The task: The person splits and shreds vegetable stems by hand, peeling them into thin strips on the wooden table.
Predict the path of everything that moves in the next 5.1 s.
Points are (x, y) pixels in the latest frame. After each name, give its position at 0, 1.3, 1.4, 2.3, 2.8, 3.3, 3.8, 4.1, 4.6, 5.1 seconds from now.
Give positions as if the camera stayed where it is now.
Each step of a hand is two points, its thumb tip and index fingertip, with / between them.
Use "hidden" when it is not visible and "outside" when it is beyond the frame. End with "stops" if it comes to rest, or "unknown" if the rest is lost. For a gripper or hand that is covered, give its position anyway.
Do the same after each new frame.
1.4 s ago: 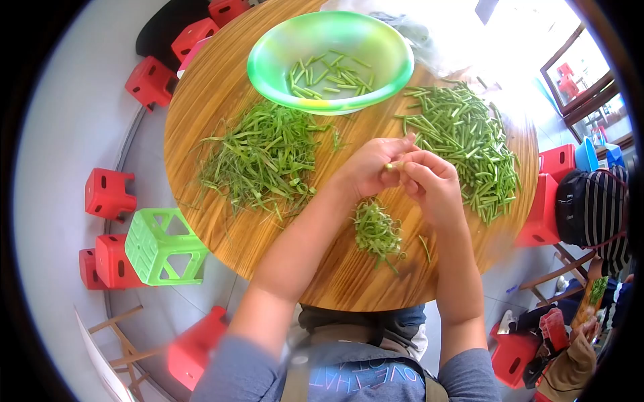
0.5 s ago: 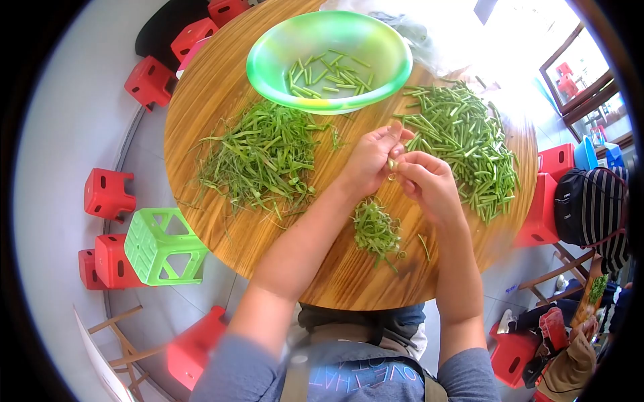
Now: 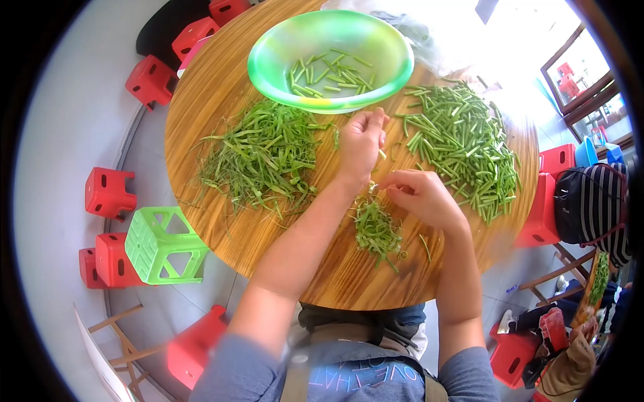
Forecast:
short pale green vegetable stem: (381, 153) (392, 150) (396, 156) (407, 158) (406, 154) (388, 160) (382, 156) (385, 158) (395, 146) (414, 135)
left hand: (380, 109)/(388, 121) (395, 117)/(391, 117) (402, 124)/(395, 119) (407, 129)/(400, 122) (407, 124)/(405, 129) (383, 107)/(379, 112) (375, 101)/(380, 107) (382, 105)/(389, 114) (380, 108)/(396, 121) (392, 118)/(382, 139)
right hand: (390, 192)/(389, 190) (407, 159)/(395, 166) (412, 157)/(398, 168) (418, 158)/(412, 167) (407, 164)/(407, 160) (402, 181)/(398, 178) (390, 191)/(389, 193) (393, 167)/(386, 169) (395, 162)/(394, 162) (411, 149)/(415, 151)

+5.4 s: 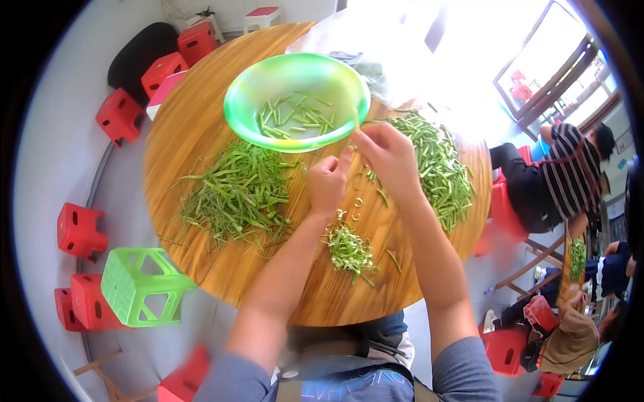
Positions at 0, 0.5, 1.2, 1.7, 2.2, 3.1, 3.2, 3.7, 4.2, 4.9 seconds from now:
short green vegetable stem: hidden hidden (392, 168) (367, 173) (364, 176) (369, 178) (369, 179) (363, 176) (357, 173) (367, 180)
left hand: (352, 151)/(343, 179) (347, 152)/(347, 179) (343, 147)/(361, 164) (362, 155)/(366, 175) (363, 154)/(357, 178) (365, 157)/(360, 181) (363, 155)/(364, 179) (336, 150)/(343, 174) (355, 149)/(350, 174) (364, 157)/(352, 184)
right hand: (359, 136)/(364, 133) (415, 154)/(419, 152) (395, 161)/(394, 155) (364, 181)/(368, 174) (375, 178)/(367, 179) (382, 176)/(376, 178) (381, 177)/(374, 179) (365, 196)/(362, 198) (372, 187)/(367, 185) (378, 180)/(371, 183)

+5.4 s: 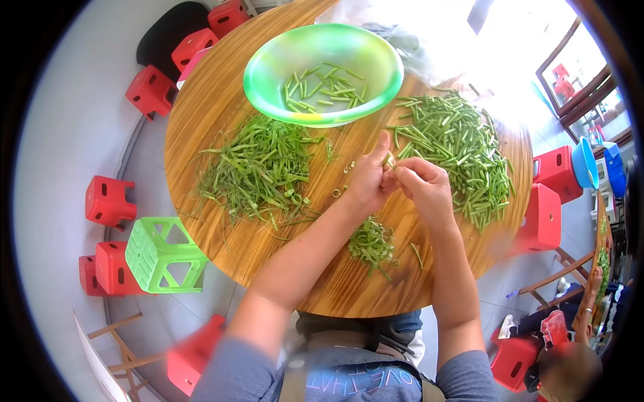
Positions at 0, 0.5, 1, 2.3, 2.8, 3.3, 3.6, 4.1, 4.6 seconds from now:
short green vegetable stem: (388, 161) (398, 164) hidden (385, 148) (375, 157) (389, 143) (395, 142) (374, 158) (381, 159)
left hand: (380, 132)/(383, 164) (368, 129)/(398, 156) (391, 139)/(393, 158) (338, 116)/(371, 139) (358, 117)/(370, 136) (385, 133)/(385, 150) (360, 120)/(388, 136) (376, 121)/(386, 139) (382, 127)/(379, 133)
right hand: (400, 169)/(393, 172) (409, 163)/(403, 163) (403, 164)/(397, 165) (386, 167)/(385, 171) (376, 179)/(376, 179) (420, 152)/(415, 148) (393, 166)/(396, 160) (376, 181)/(380, 174) (402, 164)/(394, 164)

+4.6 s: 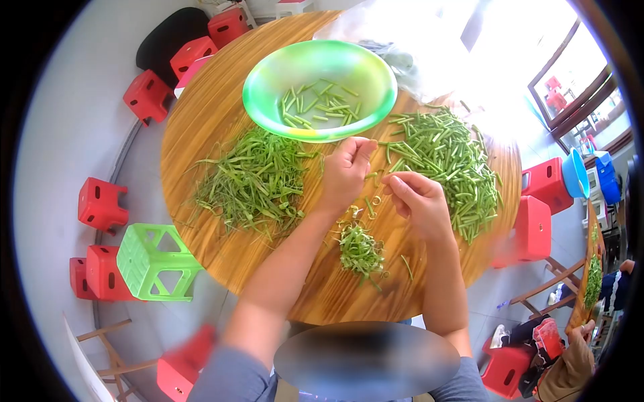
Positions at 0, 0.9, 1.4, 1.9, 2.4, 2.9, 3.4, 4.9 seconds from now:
short green vegetable stem: (373, 175) (381, 188) (375, 183) (357, 170) (380, 178) (380, 181) (378, 182) (349, 167)
left hand: (375, 144)/(372, 149) (388, 160)/(383, 157) (374, 149)/(382, 162) (358, 140)/(365, 151) (376, 148)/(377, 155) (375, 149)/(375, 157) (375, 149)/(377, 158) (356, 131)/(369, 143)
right hand: (393, 180)/(386, 179) (392, 189)/(386, 191) (387, 189)/(380, 189) (377, 229)/(373, 230) (389, 180)/(386, 176) (389, 184)/(387, 181) (389, 181)/(385, 179) (374, 219)/(373, 222)

